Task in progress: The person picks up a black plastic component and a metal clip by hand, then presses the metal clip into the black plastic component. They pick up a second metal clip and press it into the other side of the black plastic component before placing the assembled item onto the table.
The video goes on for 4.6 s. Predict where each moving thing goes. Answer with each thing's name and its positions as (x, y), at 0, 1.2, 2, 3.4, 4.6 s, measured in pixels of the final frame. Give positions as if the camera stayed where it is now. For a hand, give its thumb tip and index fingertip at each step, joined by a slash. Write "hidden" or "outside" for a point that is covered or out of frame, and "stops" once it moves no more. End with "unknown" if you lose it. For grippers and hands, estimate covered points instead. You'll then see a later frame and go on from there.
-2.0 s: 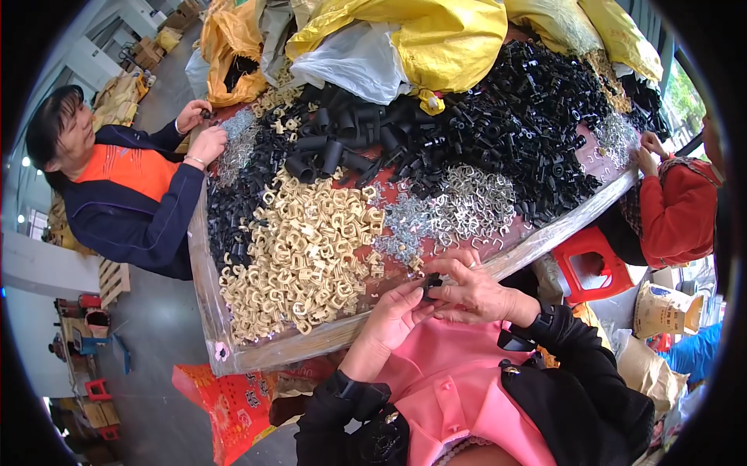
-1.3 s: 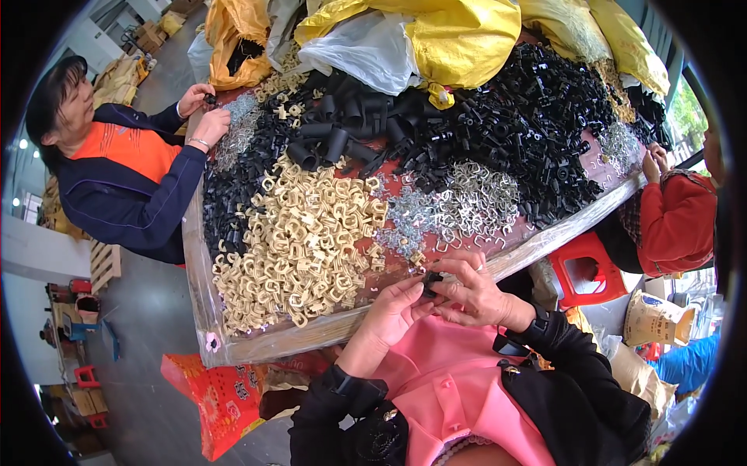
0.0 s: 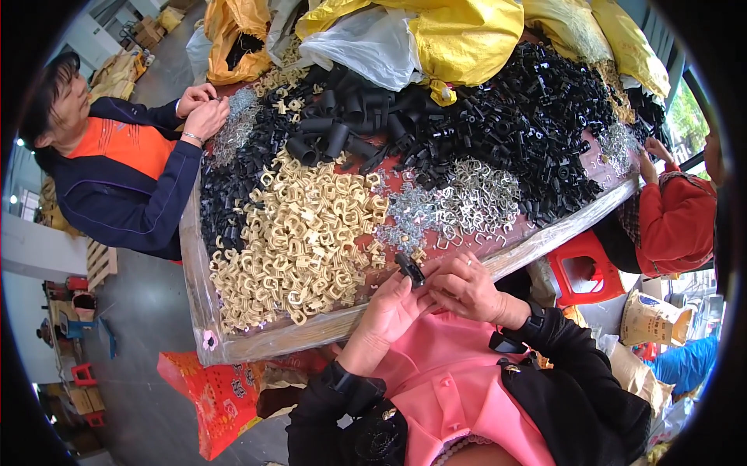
black plastic component: (412, 271) (423, 277) (436, 299) (411, 247) (422, 258)
left hand: (408, 278)/(427, 263) (415, 284)/(427, 273) (435, 296)/(447, 291) (404, 255)/(419, 239) (416, 264)/(431, 251)
right hand: (438, 292)/(436, 281) (449, 287)/(447, 279) (447, 303)/(446, 296) (425, 288)/(429, 280) (432, 291)/(434, 284)

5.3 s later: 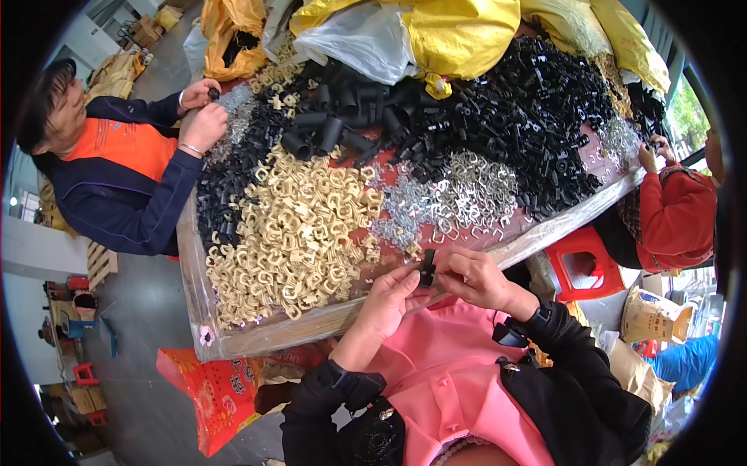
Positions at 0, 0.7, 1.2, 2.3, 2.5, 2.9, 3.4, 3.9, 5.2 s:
black plastic component: (427, 268) (432, 278) (432, 278) (430, 275) (424, 277) (417, 257) (427, 243) (424, 245) (409, 265)
silver metal clip: hidden hidden hidden hidden hidden hidden (446, 253) (436, 248) (414, 261)
left hand: (414, 272)/(424, 265) (422, 283)/(434, 281) (422, 284)/(432, 281) (421, 285)/(430, 277) (412, 283)/(422, 276) (406, 262)/(416, 257) (414, 249)/(425, 241) (415, 251)/(426, 242) (402, 276)/(410, 264)
right hand: (443, 279)/(444, 272) (437, 290)/(438, 284) (439, 291)/(438, 284) (437, 287)/(439, 282) (447, 267)/(449, 260) (469, 209)/(472, 201) (449, 243)/(443, 241) (443, 250)/(444, 246) (423, 279)/(427, 270)

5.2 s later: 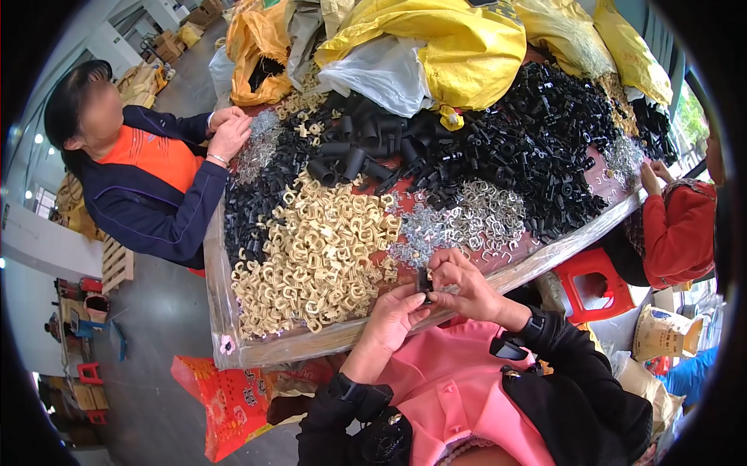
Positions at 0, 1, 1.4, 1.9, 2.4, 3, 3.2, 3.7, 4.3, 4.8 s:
black plastic component: (424, 285) (399, 277) (417, 279) (421, 284) (388, 259) (397, 265) (407, 261) (419, 263) (425, 269) (413, 271)
beige curved plastic clip: hidden (420, 283) (426, 283) (427, 282) (392, 269) (399, 275) (411, 273) (424, 273) (417, 277) (411, 280)
small black curved clip: hidden hidden hidden hidden hidden hidden (444, 238) (438, 268) (429, 275) (417, 270)
left hand: (417, 295)/(425, 285) (393, 288)/(396, 277) (412, 290)/(416, 278) (412, 290)/(419, 284) (391, 272)/(391, 264) (398, 276)/(400, 267) (407, 275)/(410, 265) (419, 277)/(420, 265) (417, 280)/(424, 270) (403, 279)/(415, 276)
right hand: (436, 298)/(440, 290) (421, 290)/(419, 284) (436, 279)/(432, 280) (427, 284)/(427, 280) (467, 224)/(467, 212) (452, 214)/(456, 208) (448, 238)/(445, 229) (442, 270)/(433, 259) (430, 287)/(429, 267) (433, 261)/(430, 248)

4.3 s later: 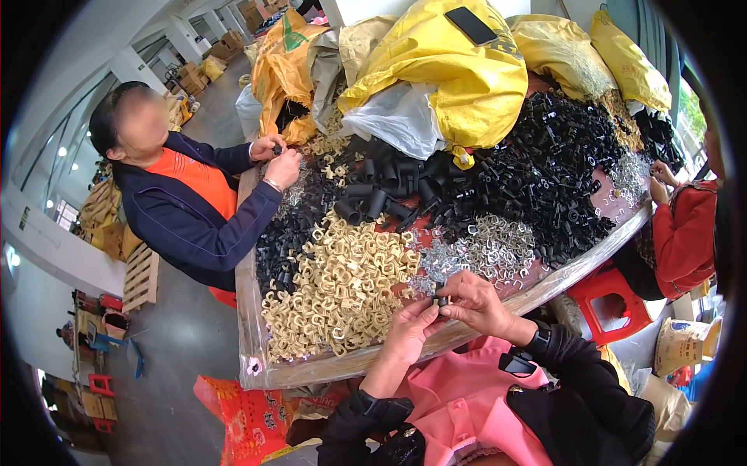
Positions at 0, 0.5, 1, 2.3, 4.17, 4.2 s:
black plastic component: (440, 297) (430, 299) (410, 302) (429, 311) stops
small black curved clip: (444, 302) (433, 298) (412, 302) hidden hidden hidden
left hand: (433, 307)/(439, 298) (420, 306)/(431, 304) (401, 308)/(408, 301) (428, 315)/(426, 301) (447, 328)/(427, 284) (448, 328)/(428, 284)
right hand: (444, 312)/(443, 294) (447, 290)/(444, 277) (423, 208)/(428, 195) (457, 319)/(446, 296) (463, 345)/(425, 297) (465, 343)/(427, 297)

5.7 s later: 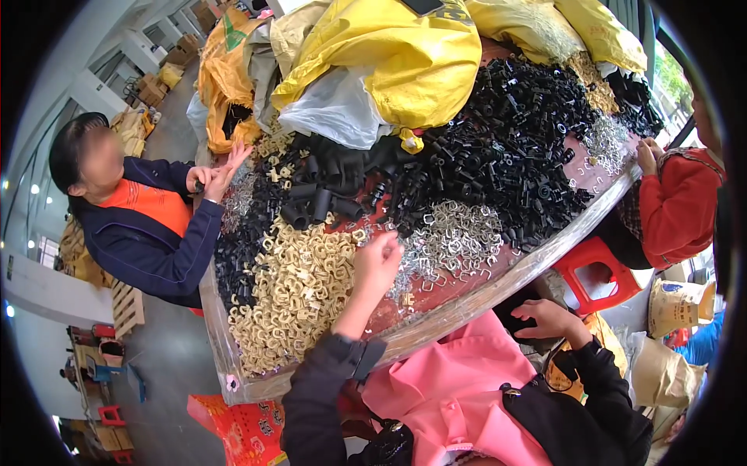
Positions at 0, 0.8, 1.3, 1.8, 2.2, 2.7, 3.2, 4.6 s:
black plastic component: hidden (375, 196) (359, 317) (359, 350) (365, 326) (392, 322) (397, 318) (404, 315)
left hand: (402, 251)/(391, 233) (377, 199)/(373, 190) (354, 318)/(354, 305) (356, 345)/(360, 340) (383, 328)/(381, 322) (411, 312)/(406, 310) (410, 314)/(410, 306) (394, 322)/(405, 311)
right hand: (521, 332)/(518, 311) (480, 297)/(477, 286) (402, 305)/(402, 300) (395, 296)/(397, 294) (399, 318)/(398, 316) (415, 306)/(416, 311) (417, 308)/(419, 312) (437, 274)/(433, 263)

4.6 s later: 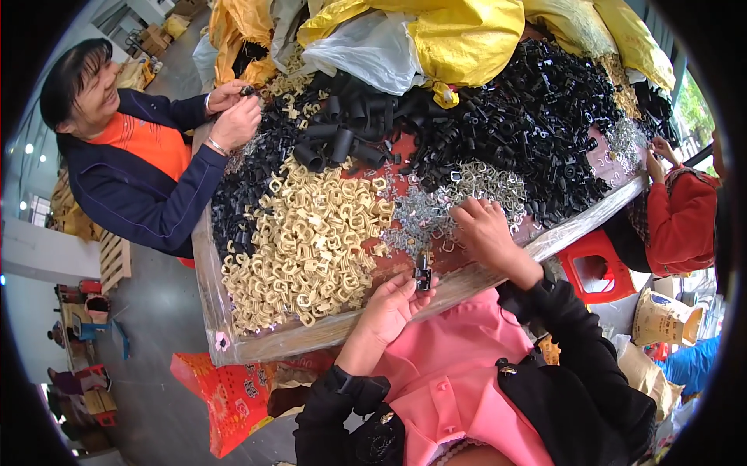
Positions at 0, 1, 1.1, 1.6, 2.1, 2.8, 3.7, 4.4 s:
silver metal clip: hidden (440, 264) (437, 267) (432, 262) (440, 269) (429, 275) (439, 273) (425, 283)
right hand: (459, 235)/(457, 223) (445, 261)/(450, 278) (439, 268)/(446, 284) (441, 267)/(442, 271) (448, 269)/(451, 271) (437, 275)/(438, 278) (444, 272)/(449, 273) (429, 294)/(433, 286)

